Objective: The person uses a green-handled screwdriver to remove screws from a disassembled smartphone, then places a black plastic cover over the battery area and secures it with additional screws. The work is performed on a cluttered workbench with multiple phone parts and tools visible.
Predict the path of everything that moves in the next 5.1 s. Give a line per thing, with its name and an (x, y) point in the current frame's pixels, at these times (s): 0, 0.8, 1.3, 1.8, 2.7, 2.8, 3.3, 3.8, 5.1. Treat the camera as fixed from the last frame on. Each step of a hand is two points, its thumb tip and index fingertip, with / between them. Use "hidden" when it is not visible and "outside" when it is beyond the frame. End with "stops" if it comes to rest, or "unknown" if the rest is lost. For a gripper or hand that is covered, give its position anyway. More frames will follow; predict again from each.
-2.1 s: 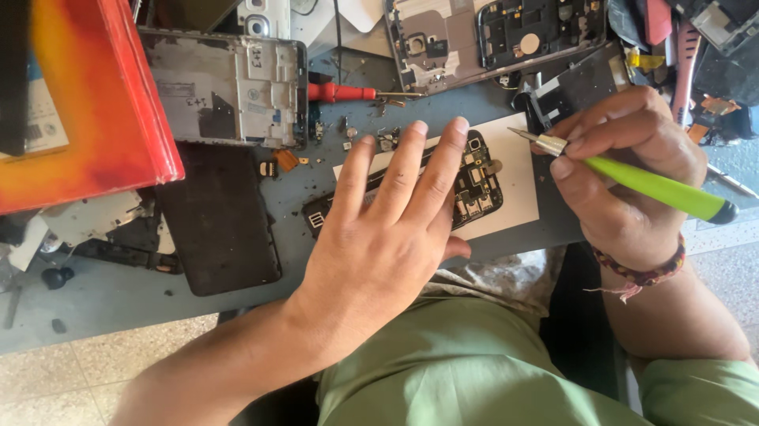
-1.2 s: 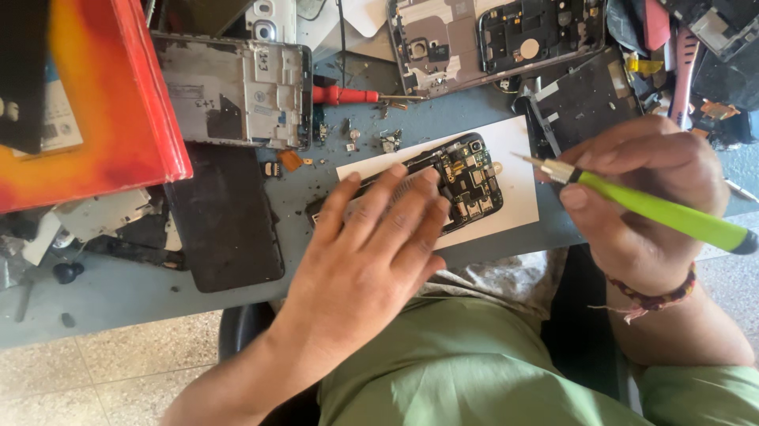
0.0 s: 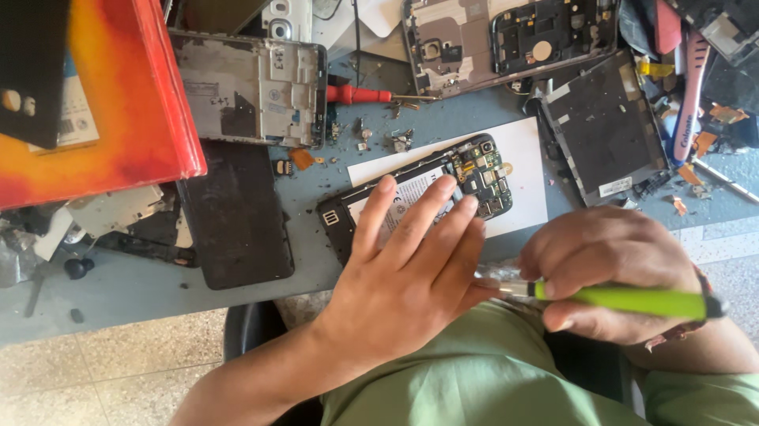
green-handled precision screwdriver: (605, 297) (543, 223) (529, 224) (530, 225) (644, 252) (654, 254) (711, 205) (629, 176) (602, 166)
left hand: (499, 294)/(472, 227) (476, 270)/(469, 208) (475, 269)/(471, 205) (475, 270)/(468, 206) (476, 268)/(466, 202) (476, 268)/(466, 202) (476, 268)/(465, 202) (471, 266)/(462, 202) (466, 272)/(463, 200)
right hand: (559, 322)/(563, 290) (502, 225)/(509, 172) (501, 226)/(503, 171) (516, 222)/(503, 172) (623, 247)/(572, 227) (657, 243)/(589, 223) outside/(707, 197) (650, 182)/(656, 165) (612, 177)/(652, 143)

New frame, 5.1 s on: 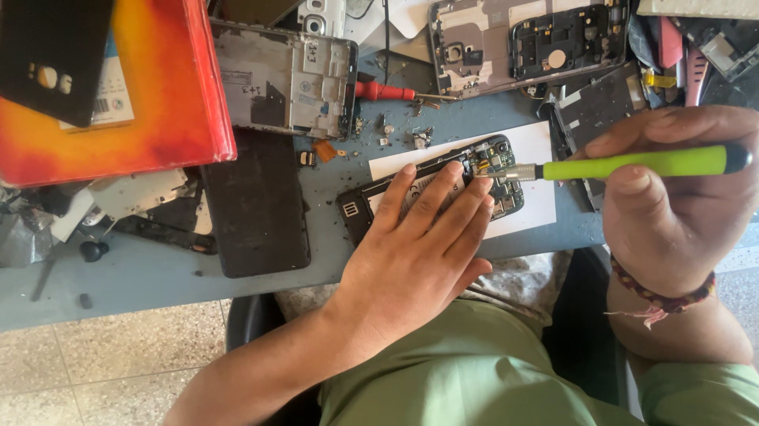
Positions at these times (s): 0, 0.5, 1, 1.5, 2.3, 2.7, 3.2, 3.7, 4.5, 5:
green-handled precision screwdriver: (617, 167) (635, 152) (630, 109) (592, 103) (610, 187) (595, 209) (593, 217) (594, 222) (608, 180) (609, 177)
left hand: (481, 268)/(481, 198) (480, 267)/(481, 200) (481, 269)/(480, 200) (483, 269)/(480, 202) (448, 223)/(434, 193) (454, 224)/(448, 211) (452, 224)/(447, 216) (452, 226)/(447, 218) (476, 242)/(469, 202) (493, 268)/(483, 183)
right hand: (627, 177)/(662, 148) (638, 160)/(680, 125) (650, 116)/(678, 89) (587, 108)/(615, 91) (635, 194)/(647, 168) (612, 211)/(619, 191) (604, 224)/(609, 198) (603, 228)/(614, 197) (599, 185)/(642, 140) (591, 186)/(638, 128)

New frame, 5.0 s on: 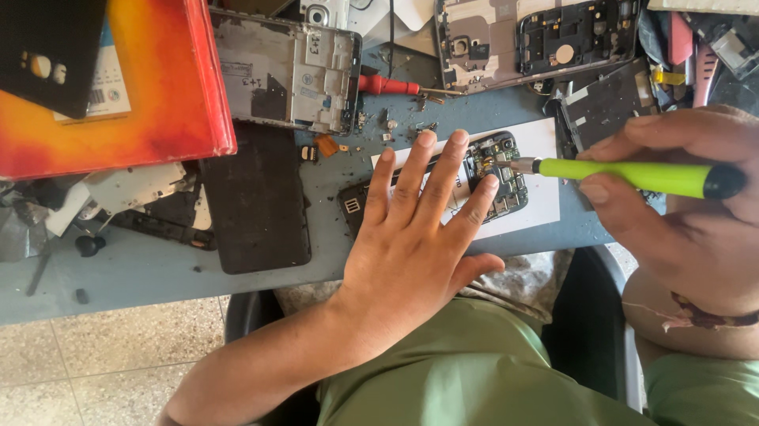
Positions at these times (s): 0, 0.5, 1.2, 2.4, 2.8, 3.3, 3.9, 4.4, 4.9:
green-handled precision screwdriver: (619, 174) (627, 174) (633, 197) (593, 214) (597, 225) (603, 236) (591, 226) (584, 223) (576, 223)
left hand: (498, 266)/(488, 179) (498, 266)/(489, 179) (491, 243)/(480, 181) (491, 243)/(476, 183) (489, 242)/(476, 188) (475, 230)/(465, 201) (499, 257)/(488, 179) stops
right hand: (599, 183)/(650, 124) (608, 183)/(653, 129) (611, 206)/(653, 144) (566, 218)/(598, 175) (573, 226)/(602, 186) (584, 242)/(612, 199) (570, 230)/(603, 192) (560, 230)/(581, 194) (555, 233)/(566, 208)

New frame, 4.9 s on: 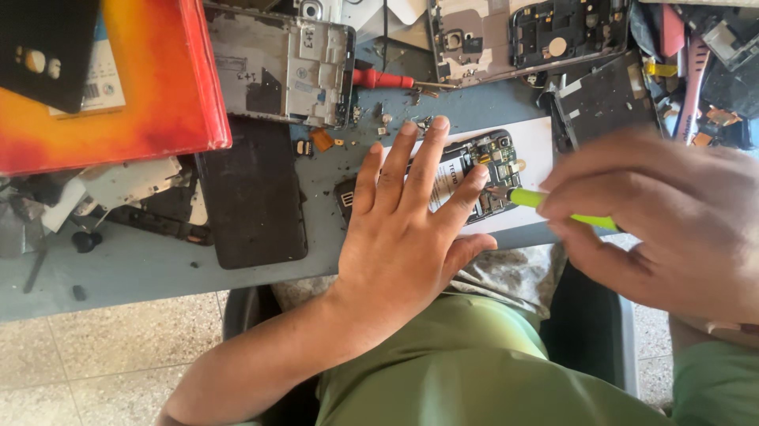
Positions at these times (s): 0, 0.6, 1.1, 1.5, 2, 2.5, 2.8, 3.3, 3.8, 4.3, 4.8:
green-handled precision screwdriver: (567, 209) (558, 206) (561, 193) (559, 194) (559, 201) (554, 204) (554, 213) (558, 216) (575, 221) (663, 221) (671, 205)
right hand: (547, 220)/(557, 194) (547, 220)/(550, 193) (535, 217)/(548, 184) (540, 215)/(554, 174) (541, 213)/(548, 190) (537, 222)/(545, 186) (536, 229)/(547, 194) (532, 234)/(560, 197) (554, 248)/(586, 211) (635, 218)/(648, 186) (677, 217)/(702, 178)

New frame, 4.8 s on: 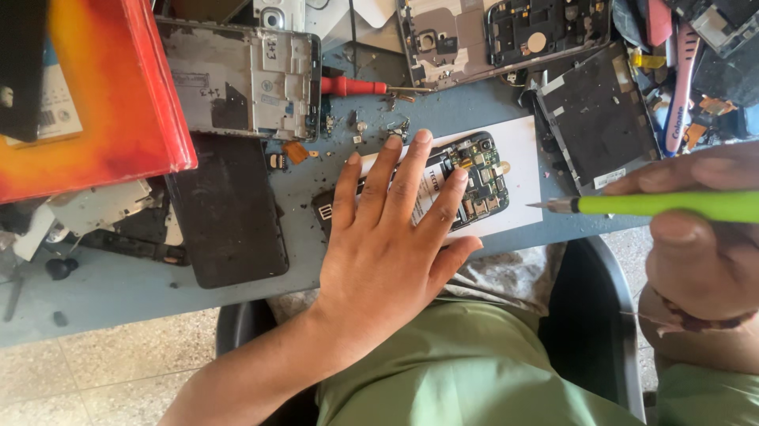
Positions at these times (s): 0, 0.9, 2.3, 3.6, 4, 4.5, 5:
green-handled precision screwdriver: (664, 205) (628, 228) (598, 208) (426, 211) (408, 212) (391, 234) (355, 240)
left hand: (471, 243)/(460, 171) (472, 242)/(460, 172) (399, 289)/(390, 266) (363, 272)/(342, 253) stops
right hand: (671, 217)/(696, 176) (630, 230)/(659, 186) (602, 206)/(579, 161) (446, 225)/(459, 170) (425, 224)/(436, 168) (425, 256)/(405, 245) (385, 280)/(355, 256)

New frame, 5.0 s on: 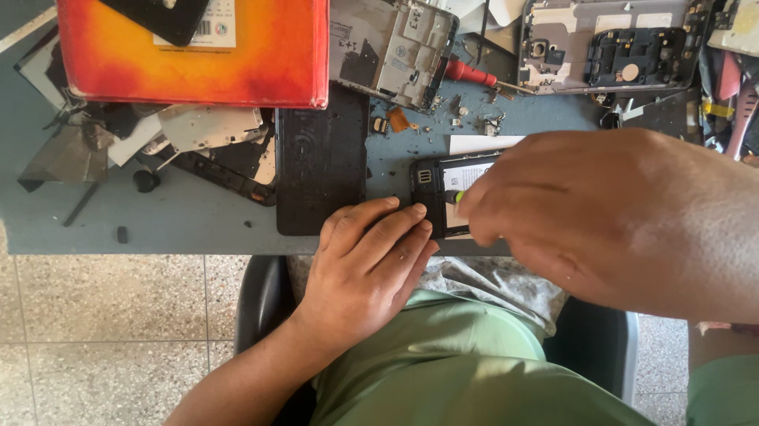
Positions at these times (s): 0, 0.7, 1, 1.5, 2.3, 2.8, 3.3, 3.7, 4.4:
green-handled precision screwdriver: (477, 201) (476, 199) (475, 198) (487, 200) (474, 200) (477, 197) (520, 216) (588, 219) (526, 185)
right hand: (495, 242)/(476, 215) (520, 250)/(473, 205) (512, 240)/(488, 198) (523, 246)/(476, 201) (505, 244)/(469, 182) (514, 234)/(487, 205) (506, 240)/(510, 197) (575, 200)/(589, 143) (525, 189)/(570, 152)

